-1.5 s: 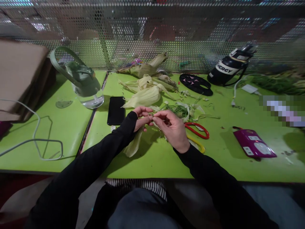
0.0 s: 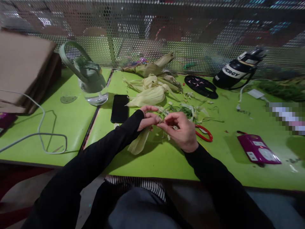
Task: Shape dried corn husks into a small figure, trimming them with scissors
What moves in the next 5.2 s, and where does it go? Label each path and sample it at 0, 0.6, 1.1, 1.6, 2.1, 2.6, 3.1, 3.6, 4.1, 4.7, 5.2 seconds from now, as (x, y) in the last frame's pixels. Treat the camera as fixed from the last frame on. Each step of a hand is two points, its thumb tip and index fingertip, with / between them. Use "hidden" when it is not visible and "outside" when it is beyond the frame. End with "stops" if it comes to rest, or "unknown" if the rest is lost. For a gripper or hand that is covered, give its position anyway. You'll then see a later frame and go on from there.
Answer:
left hand: (163, 119)/(156, 111) (161, 118)/(151, 109) (162, 117)/(158, 111) (163, 119)/(159, 112) (161, 118)/(160, 113) (161, 120)/(161, 115) (161, 116)/(156, 114) (165, 121)/(158, 118) (168, 122)/(157, 117) stops
right hand: (157, 124)/(161, 122) (159, 120)/(158, 119) (159, 120)/(159, 115) (159, 120)/(158, 117) (161, 120)/(158, 121) (159, 120)/(160, 123) (160, 117)/(159, 115) (161, 119)/(162, 121) (165, 116)/(164, 117) (159, 121)/(160, 120) (163, 117)/(163, 119)

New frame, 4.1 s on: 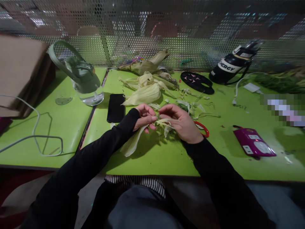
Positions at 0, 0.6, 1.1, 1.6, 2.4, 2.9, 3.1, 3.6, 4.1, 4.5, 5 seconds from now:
pale corn husk figure: (137, 136) (139, 136) (139, 136) (141, 135) (146, 134) (149, 139) (144, 142) (152, 134) (147, 136) (150, 131) (150, 133)
left hand: (163, 119)/(153, 115) (159, 120)/(152, 115) (160, 118)/(151, 115) (159, 108)/(148, 108) (156, 114)/(158, 112) (155, 108)/(152, 117) (156, 106)/(150, 116) (150, 105)/(146, 113) (156, 103)/(147, 113) (156, 111)/(150, 118) (155, 114)/(157, 116)
right hand: (160, 114)/(160, 114) (154, 119)/(155, 118) (158, 114)/(159, 117) (158, 117)/(158, 118) (159, 114)/(159, 116) (161, 121)/(162, 128) (157, 129)/(162, 137) (168, 110)/(167, 115) (160, 117)/(162, 122) (166, 108)/(164, 114) (161, 115)/(159, 117)

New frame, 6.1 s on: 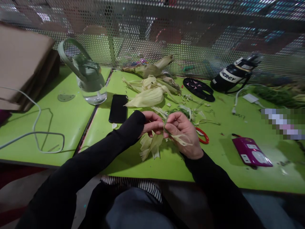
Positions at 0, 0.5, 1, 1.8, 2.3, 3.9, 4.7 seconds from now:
pale corn husk figure: (153, 141) (152, 140) (154, 136) (150, 129) (158, 138) (144, 137) (137, 127)
red and yellow handled scissors: (201, 135) (201, 135) (201, 135) (201, 135) (201, 135) (183, 132) (230, 143)
left hand: (168, 126)/(160, 125) (166, 126)/(160, 125) (160, 118)/(152, 117) (153, 106)/(144, 106) (169, 131)/(161, 120) (162, 114)/(153, 117) (145, 98)/(141, 102)
right hand: (164, 124)/(169, 122) (164, 120)/(167, 120) (161, 123)/(165, 117) (168, 128)/(166, 133) (180, 126)/(186, 139) (193, 146)/(194, 141) (229, 144)/(229, 138)

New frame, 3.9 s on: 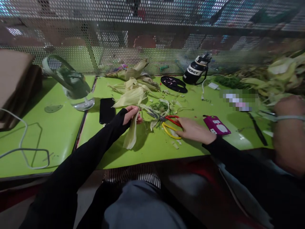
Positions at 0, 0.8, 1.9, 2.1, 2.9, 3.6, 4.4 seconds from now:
pale corn husk figure: (132, 129) (126, 122) (127, 123) (128, 125) (127, 125) (127, 123) (131, 122)
red and yellow handled scissors: (166, 121) (195, 119) (159, 126) (159, 125) (158, 126) (158, 128) (158, 129)
left hand: (143, 107)/(137, 111) (128, 97)/(126, 100) (136, 101)/(132, 98) (137, 102)/(133, 100) (136, 103)/(135, 98) (137, 106)/(133, 99) (132, 98)/(126, 98)
right hand: (175, 130)/(175, 127) (193, 120)/(195, 117) (165, 127)/(155, 137) (162, 125)/(154, 136) (159, 125)/(154, 137) (153, 133)/(154, 136) (161, 131)/(154, 137)

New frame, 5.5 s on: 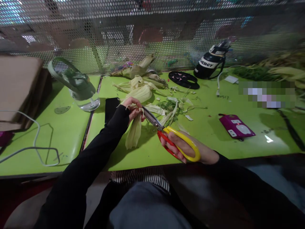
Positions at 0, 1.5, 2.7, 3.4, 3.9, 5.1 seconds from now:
pale corn husk figure: (135, 127) (139, 104) (143, 114) (143, 120) (142, 123) (140, 120)
red and yellow handled scissors: (166, 132) (174, 116) stops
right hand: (164, 133)/(163, 145) (142, 107)/(144, 108) (142, 114)/(141, 112) (140, 114)/(144, 114) (141, 112)/(143, 113) (142, 113)/(143, 119)

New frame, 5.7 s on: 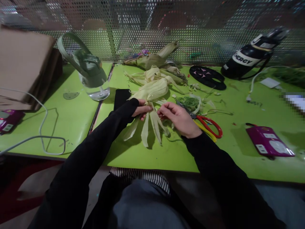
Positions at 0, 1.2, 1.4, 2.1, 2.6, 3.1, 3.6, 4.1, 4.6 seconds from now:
pale corn husk figure: (150, 120) (157, 119) (158, 120) (156, 121) (155, 123) (166, 120) (151, 122) (149, 118) (151, 117)
left hand: (155, 108)/(150, 111) (151, 107)/(150, 102) (157, 106)/(150, 101) (156, 107)/(155, 105) (159, 105)/(158, 108) (162, 107)/(163, 108) (161, 97)/(158, 99) (151, 90)/(156, 92) (148, 88)/(157, 88)
right hand: (158, 108)/(158, 111) (155, 112)/(153, 113) (155, 114)/(156, 115) (154, 112)/(156, 111) (152, 115)/(159, 106) (159, 110)/(171, 102) (153, 109)/(153, 112) (150, 113)/(153, 117) (150, 116)/(153, 119)

